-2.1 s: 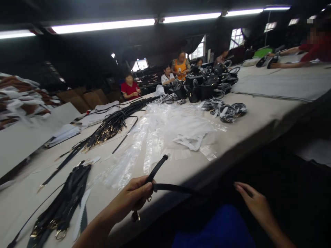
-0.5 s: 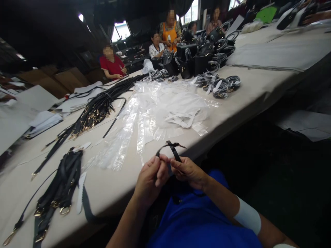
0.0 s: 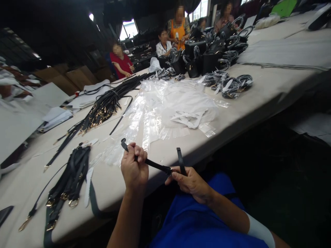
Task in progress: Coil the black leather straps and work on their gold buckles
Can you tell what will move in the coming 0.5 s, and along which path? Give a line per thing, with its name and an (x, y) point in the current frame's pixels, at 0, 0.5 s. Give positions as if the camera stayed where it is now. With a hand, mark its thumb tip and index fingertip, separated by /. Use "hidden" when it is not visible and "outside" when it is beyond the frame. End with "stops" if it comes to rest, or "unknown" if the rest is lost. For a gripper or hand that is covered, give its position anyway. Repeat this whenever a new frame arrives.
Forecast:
left hand: (133, 144)/(135, 145) (130, 176)/(133, 181)
right hand: (173, 171)/(166, 174) (179, 164)/(177, 175)

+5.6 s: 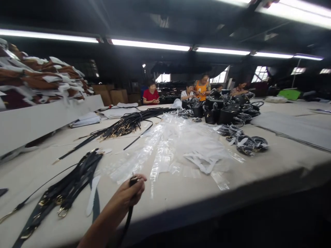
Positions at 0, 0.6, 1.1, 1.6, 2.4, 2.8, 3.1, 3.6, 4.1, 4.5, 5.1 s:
black leather strap with gold buckle: (132, 189) (190, 207) (184, 211) (179, 217) (182, 228) (178, 228) (172, 226) (180, 236) (186, 232) (200, 236) (200, 238)
left hand: (144, 180)/(144, 182) (167, 191)/(169, 193) (178, 199)/(180, 202) (178, 206)/(179, 201) (173, 226)/(178, 220) (171, 227)/(173, 223) (162, 225)/(164, 222) (174, 238)/(178, 227) (185, 234)/(188, 226) (198, 241)/(200, 233) (199, 240)/(199, 235)

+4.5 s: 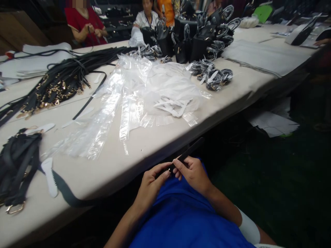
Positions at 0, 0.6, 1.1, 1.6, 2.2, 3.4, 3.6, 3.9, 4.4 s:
black leather strap with gold buckle: (172, 166) (172, 167) (171, 167) (173, 173) (174, 183) (173, 172) (175, 173) (175, 175) (174, 181)
left hand: (171, 170)/(173, 164) (171, 169)/(172, 164) (171, 169)/(171, 164) (170, 173)/(169, 165) (171, 179)/(173, 172) (172, 174)/(172, 166) (172, 176)/(174, 168) (170, 178)/(173, 168) (169, 182)/(174, 171)
right hand: (174, 160)/(173, 168) (174, 161)/(173, 168) (172, 164)/(171, 169) (173, 177)/(171, 179) (176, 188)/(170, 189) (178, 167)/(178, 176) (178, 169)/(177, 177) (176, 175)/(175, 179) (174, 187)/(172, 188)

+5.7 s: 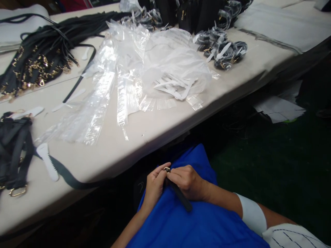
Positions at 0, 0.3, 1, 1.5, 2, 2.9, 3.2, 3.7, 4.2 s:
black leather strap with gold buckle: (170, 179) (171, 182) (171, 183) (165, 178) (169, 179) (171, 182) (172, 184) (164, 177) (181, 161)
left hand: (169, 171)/(171, 163) (169, 172)/(171, 165) (169, 169)/(171, 160) (164, 163)/(161, 153) (169, 170)/(167, 156) (171, 179)/(172, 161) (171, 180)/(174, 163) (167, 168)/(172, 158) (170, 167)/(175, 164)
right hand: (171, 179)/(171, 184) (172, 182)/(174, 188) (170, 180)/(173, 185) (170, 172)/(165, 168) (170, 172)/(165, 164) (174, 180)/(167, 169) (172, 182)/(168, 171) (169, 167)/(167, 167) (188, 155)/(185, 154)

